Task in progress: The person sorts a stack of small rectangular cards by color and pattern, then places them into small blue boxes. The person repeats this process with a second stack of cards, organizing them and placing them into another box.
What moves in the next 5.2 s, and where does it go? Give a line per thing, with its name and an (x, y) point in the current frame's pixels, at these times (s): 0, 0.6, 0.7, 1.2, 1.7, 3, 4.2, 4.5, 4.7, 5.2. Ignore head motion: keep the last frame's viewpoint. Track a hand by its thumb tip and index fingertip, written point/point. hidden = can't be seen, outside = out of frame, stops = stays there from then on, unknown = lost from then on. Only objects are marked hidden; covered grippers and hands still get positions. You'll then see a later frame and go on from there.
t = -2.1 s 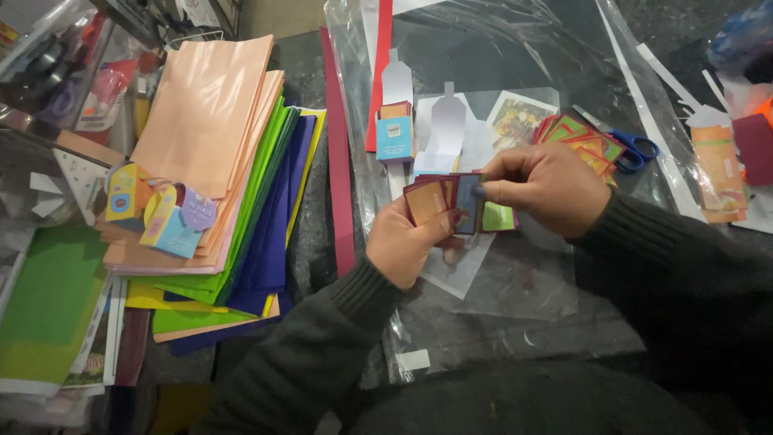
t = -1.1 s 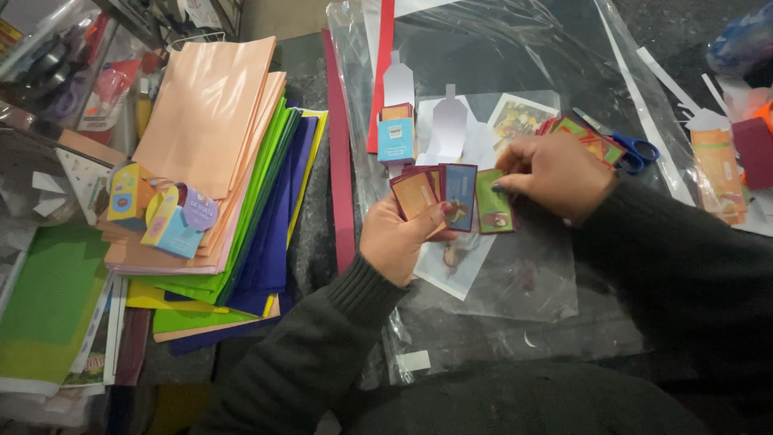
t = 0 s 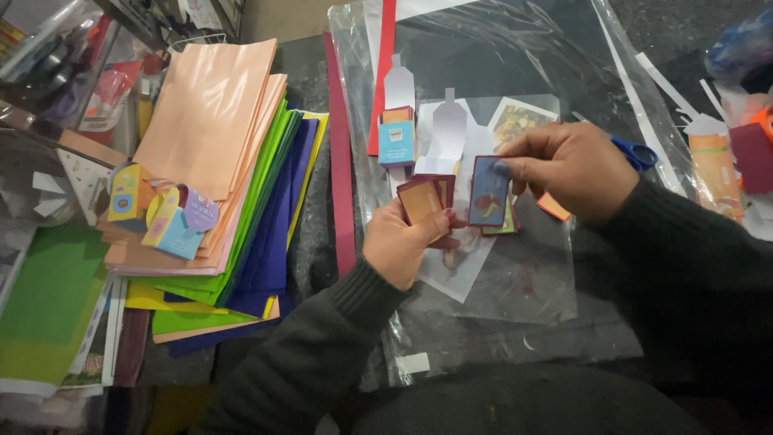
fanned stack of small cards: (425, 202) (425, 200) (425, 200) (432, 204) (440, 210) (431, 203) (437, 203) (433, 202) (433, 202) (420, 198)
blue picture card: (489, 191) (494, 198) (493, 200) (500, 212) (500, 212) hidden hidden hidden hidden hidden
blue picture card: hidden (455, 200) (456, 201) (465, 206) (475, 212) (497, 205) (501, 218) stops
blue picture card: hidden hidden hidden hidden hidden hidden (481, 193) (482, 193) (482, 192) (492, 163)
pink picture card: hidden hidden hidden hidden hidden hidden (463, 205) (462, 204) (461, 203) (447, 194)
left hand: (447, 215)/(449, 197) (444, 210)/(448, 196) (444, 209)/(448, 196) (451, 216)/(455, 202) (455, 225)/(462, 206) (450, 218)/(451, 199) (449, 216)/(453, 197) (448, 215)/(452, 198) (447, 214)/(450, 197) (435, 205)/(436, 183)
right hand: (506, 168)/(496, 168) (502, 175)/(498, 171) (498, 180)/(496, 177) (499, 180)/(494, 169) (491, 199)/(482, 195) (500, 187)/(508, 167) (498, 165)/(494, 187) (499, 177)/(487, 179) (500, 177)/(491, 178) (521, 145)/(513, 148)

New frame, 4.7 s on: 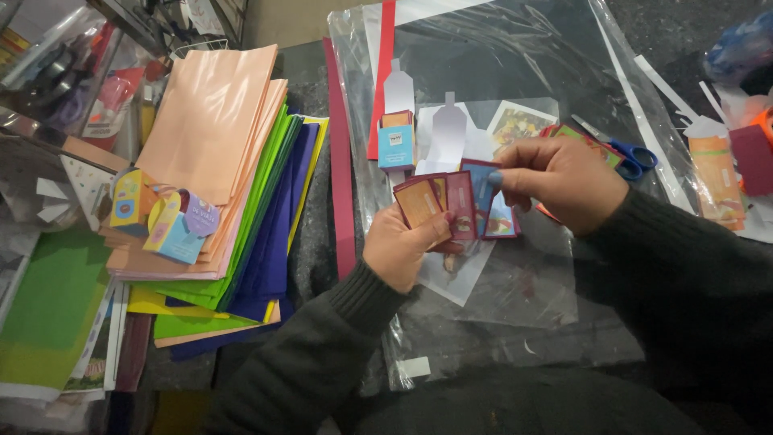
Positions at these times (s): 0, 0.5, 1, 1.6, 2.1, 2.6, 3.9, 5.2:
blue picture card: (482, 193) (492, 164) (495, 180) (492, 202) (498, 214) (498, 214) hidden hidden
pink picture card: (460, 204) (448, 195) (446, 196) (448, 195) (468, 209) (473, 204) (498, 216) (498, 216)
left hand: (446, 215)/(450, 198) (434, 206)/(436, 184) (432, 204)/(433, 184) (434, 205)/(436, 186) (447, 225)/(455, 204) (450, 222)/(459, 204) (449, 220)/(456, 201) (448, 215)/(451, 177)
right hand: (500, 178)/(490, 180) (521, 146)/(512, 150) (517, 159)/(509, 164) (501, 187)/(510, 162) (491, 191)/(473, 179) (494, 183)/(487, 185) (504, 163)/(508, 161) (504, 158)/(498, 169)

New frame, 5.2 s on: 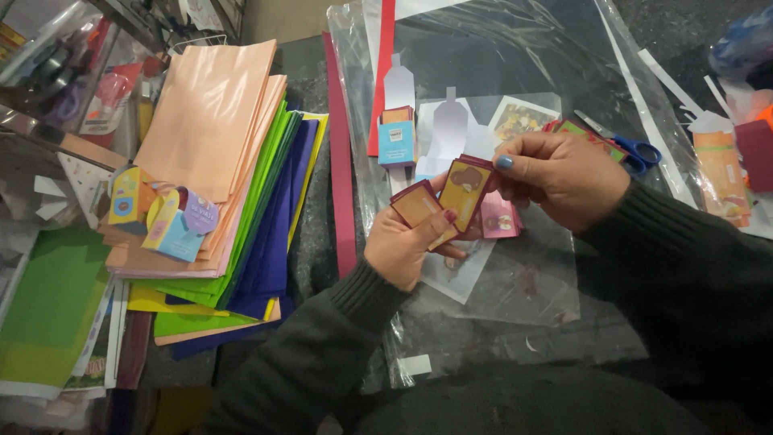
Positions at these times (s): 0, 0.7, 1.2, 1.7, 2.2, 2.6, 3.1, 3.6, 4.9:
fanned stack of small cards: (428, 208) (425, 208) (424, 196) (436, 195) (445, 211) (447, 212) (436, 204) (434, 200) (417, 188)
pink picture card: (482, 175) (479, 175) (501, 179) (496, 210) (505, 220) stops
pink picture card: hidden hidden hidden hidden hidden hidden (478, 176) (476, 179) (506, 168)
yellow picture card: (461, 195) (464, 201) (446, 186) (458, 189) (480, 210) (484, 212) (472, 204) (467, 202) (440, 177)
left hand: (448, 214)/(452, 176) (448, 217)/(453, 199) (439, 204)/(447, 196) (447, 211)/(447, 192) (464, 229)/(464, 206) (465, 232)/(466, 212) (459, 223)/(453, 194) (459, 223)/(462, 204) (435, 205)/(437, 187)
right hand: (505, 156)/(499, 168) (501, 167)/(491, 175) (527, 147)/(522, 157) (506, 177)/(518, 171) (503, 175)/(492, 180) (505, 175)/(493, 183) (481, 218)/(471, 210) (472, 215)/(480, 206) (514, 189)/(523, 199)

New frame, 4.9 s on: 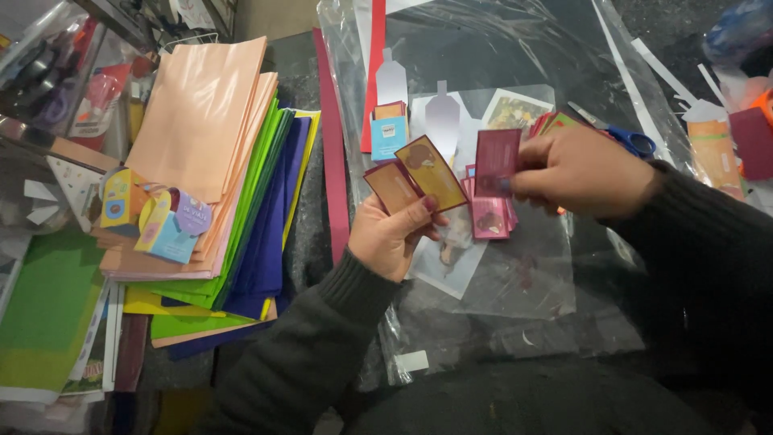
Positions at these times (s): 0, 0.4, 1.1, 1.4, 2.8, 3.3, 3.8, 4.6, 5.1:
fanned stack of small cards: (408, 185) (415, 188) (431, 204) (426, 204) (435, 210) (424, 200) stops
pink picture card: (496, 163) (484, 201) (496, 223) (496, 223) hidden hidden hidden hidden hidden
yellow picture card: (431, 174) (438, 178) (467, 199) (487, 192) (493, 222) (493, 222) hidden hidden hidden
yellow picture card: hidden hidden hidden hidden (471, 212) (488, 180) (489, 215) (498, 235) hidden
yellow picture card: hidden hidden hidden hidden (457, 213) (445, 199) (450, 204) (491, 193) (495, 208)
left hand: (427, 202)/(429, 184) (430, 203)/(433, 187) (451, 222)/(454, 206) (446, 217)/(449, 196) (450, 222)/(461, 207) (439, 206)/(450, 194) (441, 209)/(450, 196) (446, 215)/(456, 203) (444, 213)/(448, 202)
right hand: (506, 184)/(515, 194) (496, 210)/(510, 223) (493, 181)/(476, 173) (503, 172)/(492, 168) (479, 200)/(478, 200) (505, 155)/(500, 164) (485, 196)/(508, 188) (507, 166)/(502, 169) (497, 184)/(504, 181)

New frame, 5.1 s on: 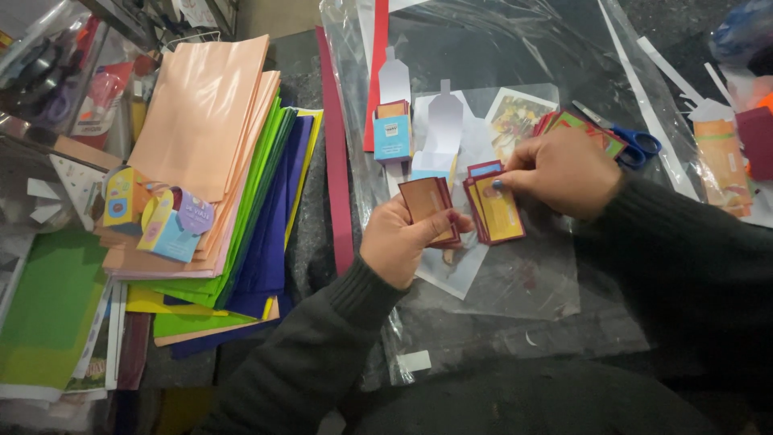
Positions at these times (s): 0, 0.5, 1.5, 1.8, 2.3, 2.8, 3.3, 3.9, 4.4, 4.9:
fanned stack of small cards: (428, 205) (434, 209) (432, 203) (418, 198) (431, 202) (436, 205) (435, 206) (451, 213) (486, 206) (496, 205)
orange picture card: hidden (455, 211) (483, 188) (502, 203) (498, 207) (507, 216) hidden hidden hidden hidden
orange picture card: hidden hidden (453, 204) (439, 195) (454, 202) (477, 207) (492, 197) (497, 209) hidden hidden
left hand: (448, 213)/(452, 202) (451, 215)/(462, 201) (448, 209)/(460, 201) (435, 200)/(442, 187) (446, 211)/(445, 190) (447, 212)/(455, 192) (436, 202)/(454, 197) (444, 212)/(463, 212) (467, 237)/(480, 238) (494, 293)/(504, 264)
right hand: (502, 184)/(508, 181) (492, 179)/(488, 175) (498, 168)/(500, 182) (508, 179)/(517, 183) (494, 187)/(520, 173) (488, 188)/(484, 193) (499, 176)/(504, 179) (490, 189)/(497, 183) (497, 182)/(495, 182) (493, 187)/(500, 173)

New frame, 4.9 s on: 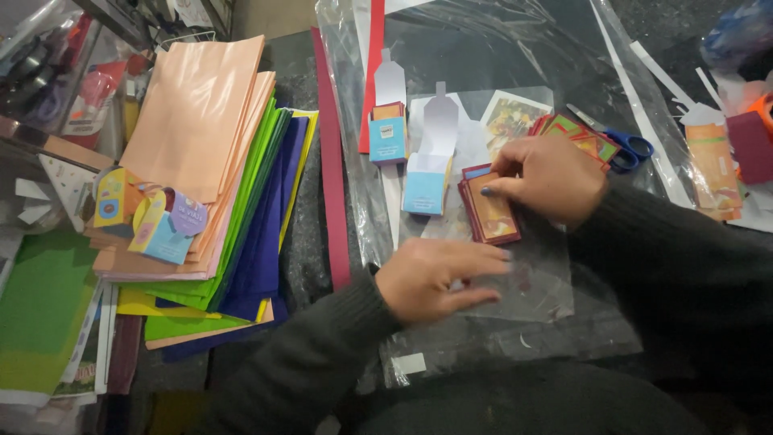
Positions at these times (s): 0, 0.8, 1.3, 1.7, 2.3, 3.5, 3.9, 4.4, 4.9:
pile of maroon-edged cards: (490, 205) (496, 212) (495, 211) (493, 204) (473, 214) (469, 228) (471, 225) (472, 222) (463, 231)
left hand: (490, 294)/(501, 265) (491, 300)/(495, 268) (484, 297)/(493, 268) (481, 263)/(479, 243) (464, 234)/(458, 211) (465, 243)/(459, 217) (459, 240)/(452, 218) (461, 236)/(449, 221) (464, 247)/(458, 225)
right hand: (489, 189)/(497, 175) (496, 199)/(484, 173) (494, 198)/(483, 174) (497, 195)/(483, 171) (474, 230)/(465, 211) (476, 236)/(462, 189) (480, 246)/(459, 186) (485, 239)/(475, 214) (490, 233)/(475, 219)

